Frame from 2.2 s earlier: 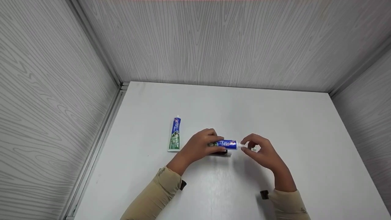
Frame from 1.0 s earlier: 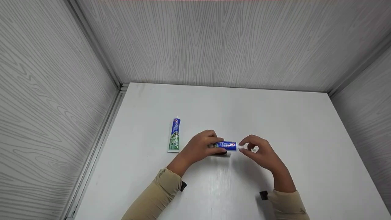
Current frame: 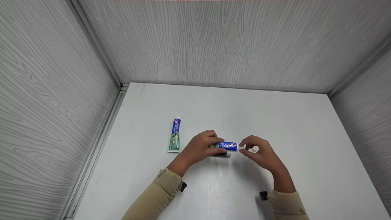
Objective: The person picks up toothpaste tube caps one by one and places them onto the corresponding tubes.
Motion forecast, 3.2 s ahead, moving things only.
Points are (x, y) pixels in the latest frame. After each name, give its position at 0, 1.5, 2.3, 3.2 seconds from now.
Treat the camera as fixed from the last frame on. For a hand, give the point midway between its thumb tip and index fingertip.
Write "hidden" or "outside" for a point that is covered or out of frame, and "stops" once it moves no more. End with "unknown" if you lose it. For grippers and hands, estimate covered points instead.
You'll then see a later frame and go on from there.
blue and green toothpaste tube: (218, 145) (213, 140) (207, 137) (206, 137)
small white toothpaste cap: (241, 147) (234, 141) (226, 137) (226, 136)
left hand: (222, 144) (217, 138) (211, 134) (196, 123)
right hand: (237, 145) (244, 142) (255, 146) (255, 148)

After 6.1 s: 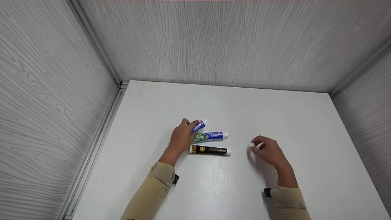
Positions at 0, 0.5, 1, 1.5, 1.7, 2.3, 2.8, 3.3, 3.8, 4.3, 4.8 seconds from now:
blue and green toothpaste tube: (190, 130) (199, 130) (207, 137) (213, 142) (215, 142) (215, 144) (217, 145) stops
small white toothpaste cap: (252, 145) (250, 143) (247, 143) (245, 143) (243, 144) (241, 143) stops
left hand: (196, 123) (205, 126) (214, 132) (219, 140) (220, 140) (223, 142) stops
right hand: (248, 143) (245, 141) (243, 142) (242, 142) (240, 142) (238, 141) (237, 141) (236, 142) (235, 140) (241, 139) (238, 143)

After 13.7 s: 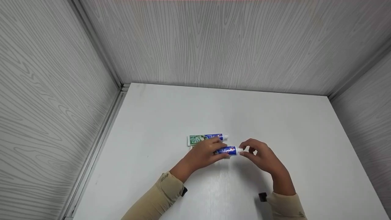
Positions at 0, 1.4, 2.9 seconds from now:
blue and green toothpaste tube: (218, 151) (206, 146) (199, 128)
small white toothpaste cap: (240, 150) (228, 144) (218, 127)
left hand: (226, 150) (212, 143) (204, 125)

